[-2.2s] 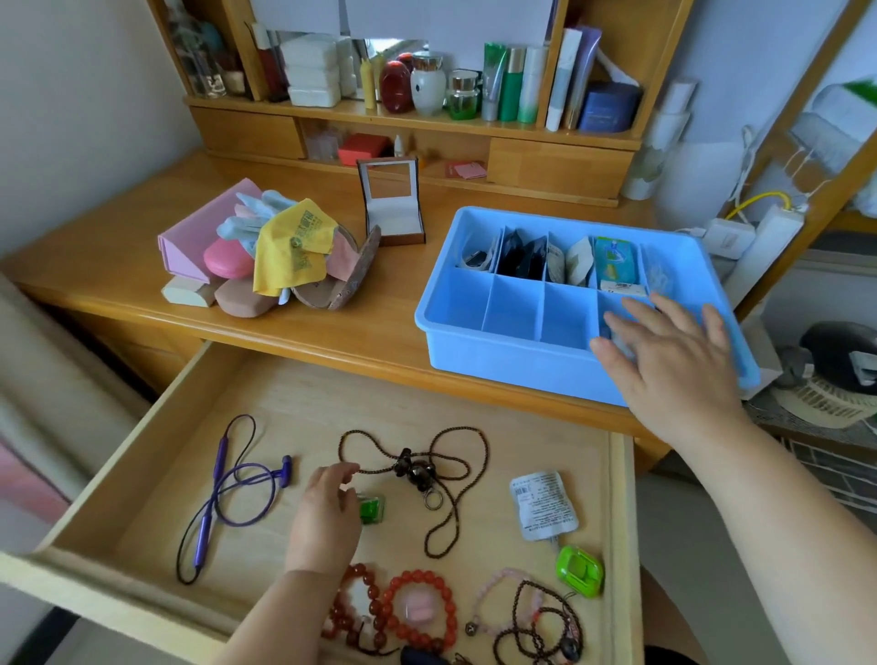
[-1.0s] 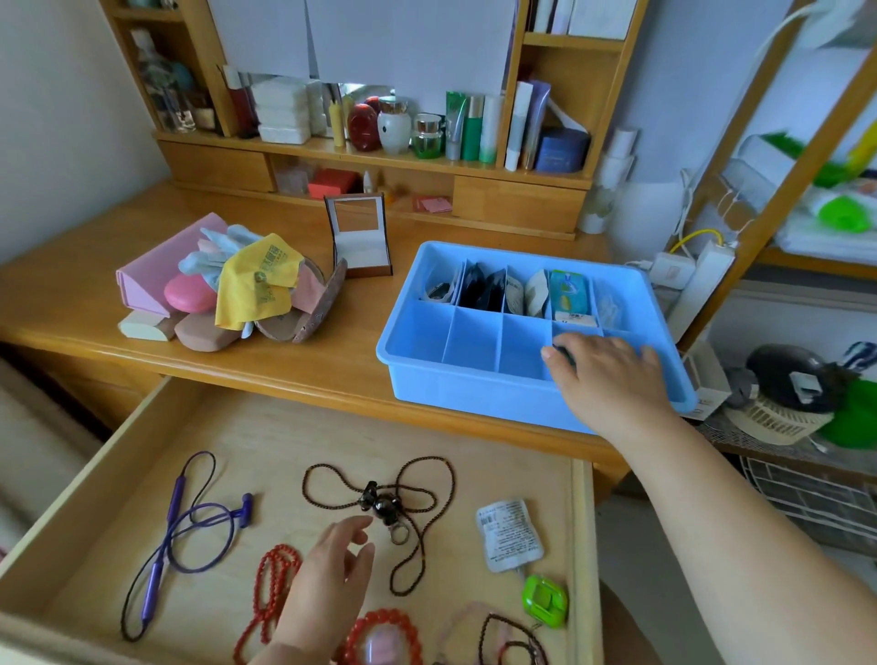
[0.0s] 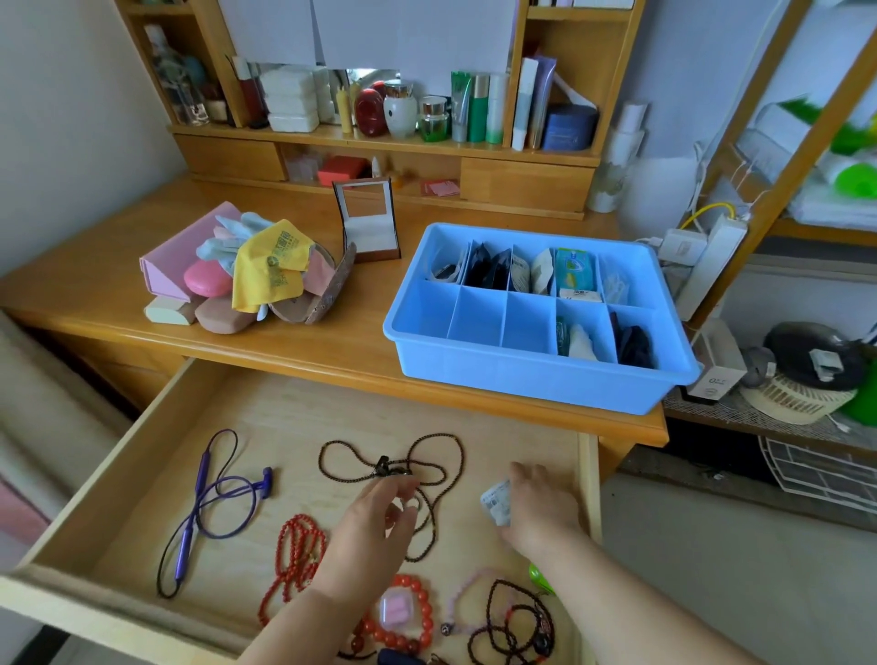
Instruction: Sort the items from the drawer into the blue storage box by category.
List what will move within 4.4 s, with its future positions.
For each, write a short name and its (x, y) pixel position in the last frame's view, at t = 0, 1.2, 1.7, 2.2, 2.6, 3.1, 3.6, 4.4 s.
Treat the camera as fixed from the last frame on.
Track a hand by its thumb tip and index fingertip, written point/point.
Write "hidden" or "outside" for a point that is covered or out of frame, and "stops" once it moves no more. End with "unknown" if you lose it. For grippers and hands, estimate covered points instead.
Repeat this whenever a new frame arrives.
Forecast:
white printed pouch: (500, 503) (517, 495) (606, 197) (549, 257) (538, 270) (528, 291) (533, 289) (545, 270)
left hand: (410, 501)/(421, 477) (486, 484)/(487, 493) (499, 249)/(517, 246) (495, 269)/(520, 266) (526, 259)/(514, 257) (516, 258)/(508, 266) (522, 255)/(516, 267) (326, 524)/(344, 516)
right hand: (493, 523)/(513, 464) (496, 484)/(505, 457) (594, 183)/(606, 171) (573, 240)/(529, 245) (538, 276)/(528, 271) (532, 252)/(542, 258) (546, 255)/(545, 257) (454, 541)/(447, 542)

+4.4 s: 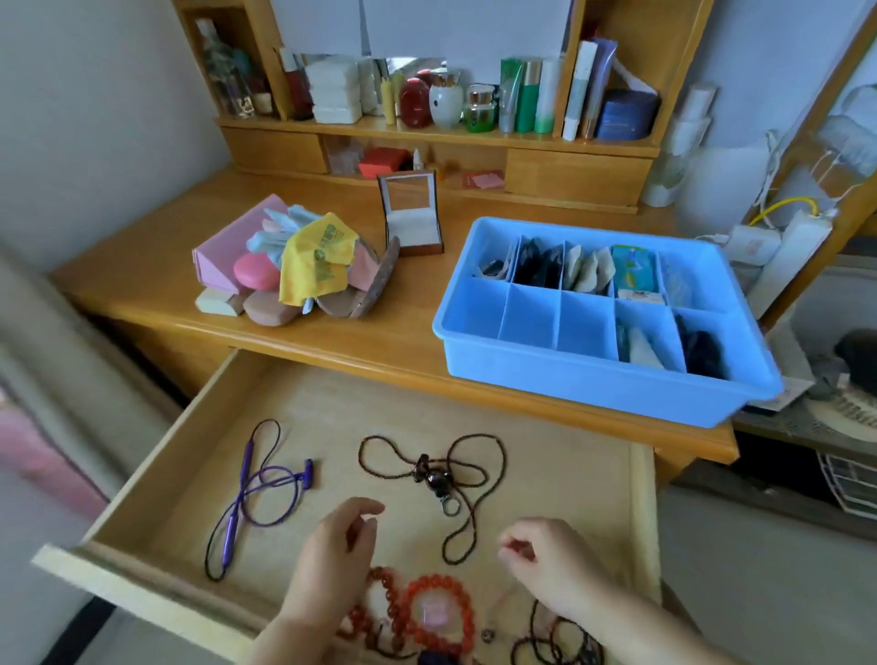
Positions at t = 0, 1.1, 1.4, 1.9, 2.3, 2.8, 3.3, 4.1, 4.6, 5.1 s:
black ornament with metal ring: (436, 477) (611, 286) (569, 325) (582, 332) stops
lime green plastic case: hidden (600, 600) (600, 600) (595, 603) (564, 544) (539, 331) (470, 314) hidden hidden hidden
purple neckband earphones: (256, 494) (256, 494) (256, 494) (256, 494) (256, 494) (256, 494) (256, 494) (335, 470) (445, 474) (437, 484)
left hand: (369, 520)/(388, 514) (371, 520)/(383, 504) (371, 520)/(381, 502) (447, 610)/(436, 569) (398, 529)/(399, 525) (336, 495)/(338, 476) (323, 497)/(320, 477) (301, 474)/(326, 471) (440, 486)/(458, 481) (393, 486)/(411, 487)
right hand: (498, 546)/(490, 546) (613, 299)/(620, 289) (587, 332)/(589, 336) (567, 592)/(556, 552) (545, 563)/(543, 533) (534, 339)/(524, 294) (455, 315)/(485, 323) (461, 519)/(449, 515) (459, 530)/(448, 481) (539, 497)/(515, 496)

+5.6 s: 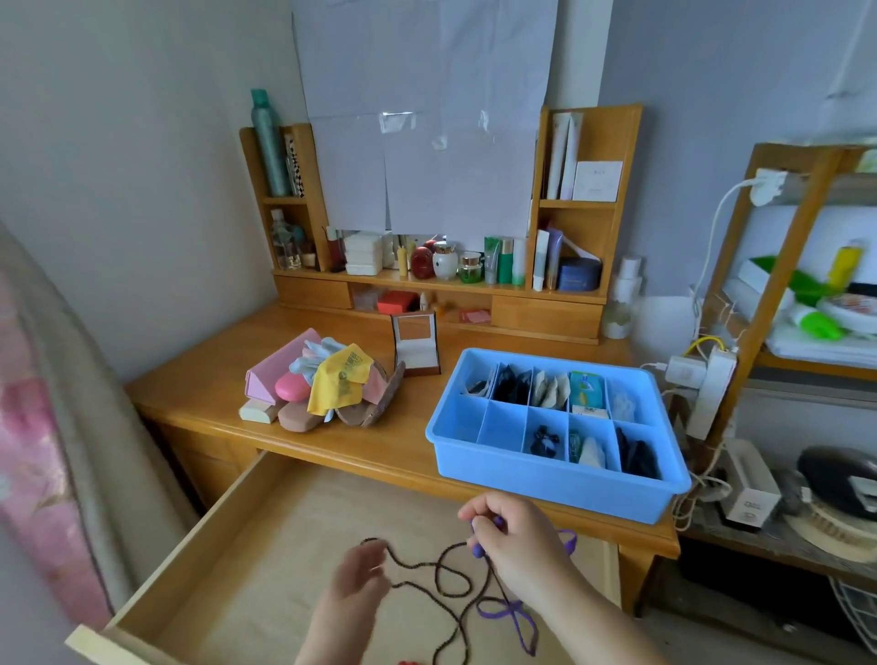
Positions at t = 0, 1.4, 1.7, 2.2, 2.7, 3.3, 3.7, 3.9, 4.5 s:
purple neckband earphones: (510, 583) (438, 525) (418, 526) (456, 533) (495, 528) (494, 523) (491, 492) (478, 434) (473, 409)
left hand: (382, 587)/(389, 551) (410, 519)/(418, 519) (421, 477)/(431, 477) (433, 445)/(444, 440) (458, 564)/(454, 565) (493, 523)/(506, 532) (481, 488)/(492, 470) (458, 419)/(476, 426) (456, 415)/(461, 402)
right hand: (480, 518)/(455, 522) (575, 480)/(560, 465) (519, 529)/(513, 507) (435, 552)/(429, 563) (520, 482)/(510, 501) (508, 479)/(475, 494) (509, 460)/(475, 469) (496, 409)/(473, 415) (476, 423)/(475, 440)

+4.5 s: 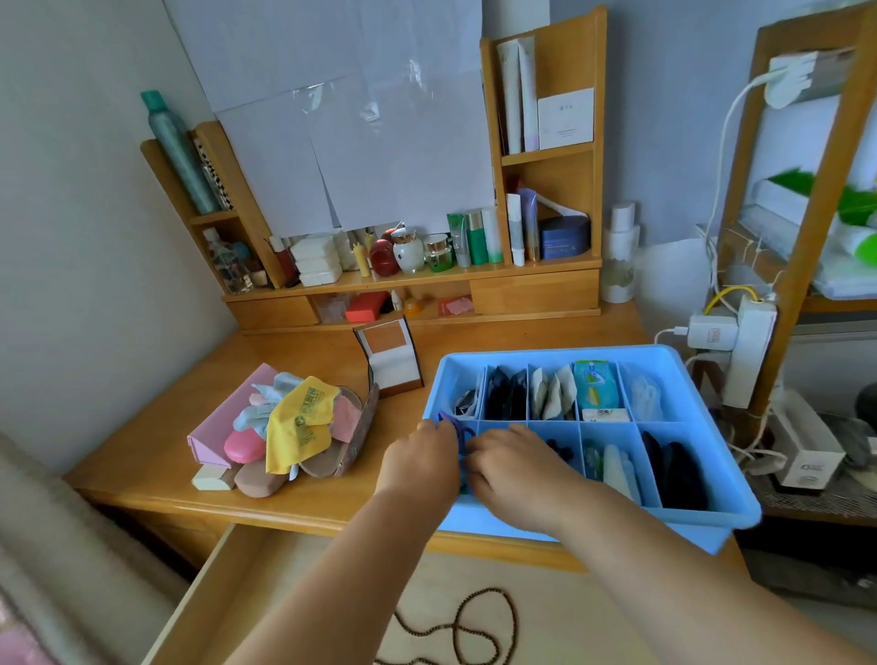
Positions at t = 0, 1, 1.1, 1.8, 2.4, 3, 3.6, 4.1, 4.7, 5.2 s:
purple neckband earphones: (459, 441) (442, 449) (441, 452) (449, 452) stops
left hand: (440, 449)/(445, 430) (450, 480)/(464, 473) (458, 476)/(450, 503) (449, 491)/(453, 480) (458, 482)/(454, 444) (401, 538)/(403, 498) outside outside outside outside
right hand: (464, 463)/(467, 481) (451, 451)/(476, 458) (448, 453)/(472, 456) (461, 425)/(458, 437) (478, 409)/(457, 411) (454, 456)/(443, 425) (444, 569)/(444, 515) outside outside outside

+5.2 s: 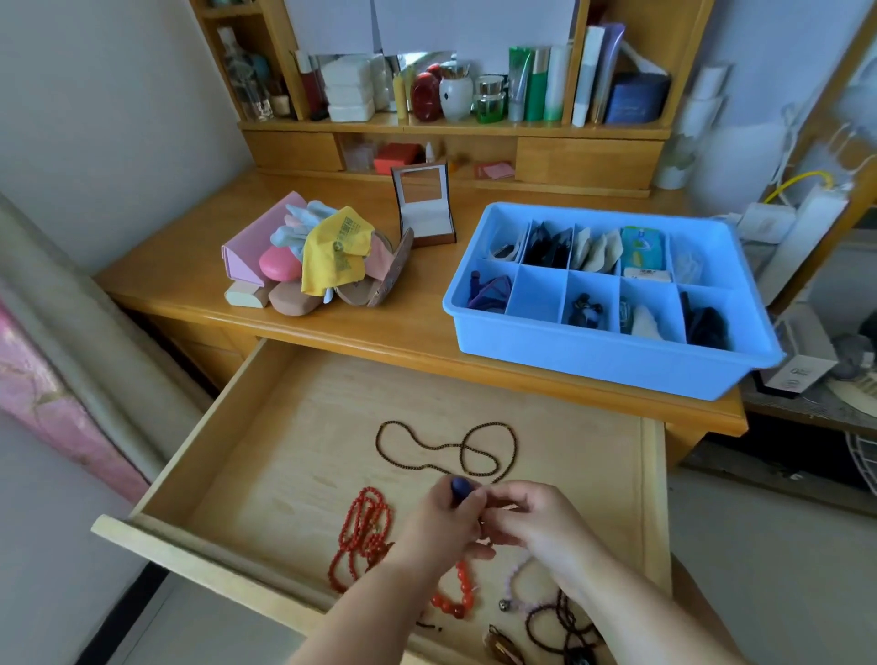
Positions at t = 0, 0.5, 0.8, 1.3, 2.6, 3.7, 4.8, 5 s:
dark blue oblong case: (462, 490) (498, 259) hidden hidden hidden hidden hidden hidden
black fob keychain with brown strap: (548, 654) (548, 654) (548, 654) (548, 654) (546, 621) (543, 624) (554, 551) (531, 522)
left hand: (481, 493)/(484, 497) (494, 255)/(506, 260) (522, 299)/(519, 253) (519, 311)/(516, 283) (458, 521)/(478, 505) (450, 521)/(466, 506) (509, 541)/(523, 501) (536, 537)/(534, 498)
right hand: (482, 515)/(470, 503) (535, 532)/(524, 525) (534, 530)/(523, 522) (530, 569)/(517, 567) (563, 514)/(558, 505) (551, 549)/(529, 547) (525, 465)/(518, 476) (517, 465)/(505, 474)

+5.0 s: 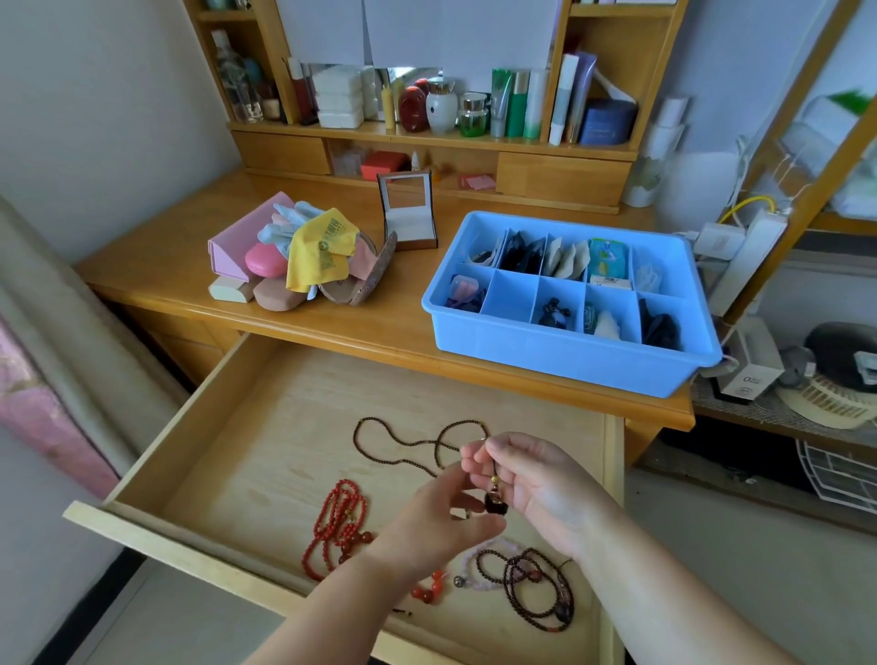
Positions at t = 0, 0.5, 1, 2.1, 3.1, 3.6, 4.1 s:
black fob keychain with brown strap: (495, 498) (483, 478) (556, 279) hidden hidden hidden hidden
dark bead necklace with red accents: (532, 585) (532, 585) (532, 585) (527, 548) (515, 492) stops
thin metal hairpin: hidden hidden hidden (508, 500) (486, 531) (563, 276) hidden
left hand: (501, 518)/(501, 483) (498, 476)/(524, 468) (561, 271)/(569, 274) (417, 506)/(433, 499) (480, 537)/(501, 498) (431, 510)/(446, 511) (405, 498)/(424, 484)
right hand: (485, 449)/(474, 458) (483, 460)/(492, 477) (517, 527)/(514, 530) (515, 505)/(518, 520) (513, 518)/(493, 523) (560, 281)/(560, 273) (521, 382)/(521, 390)

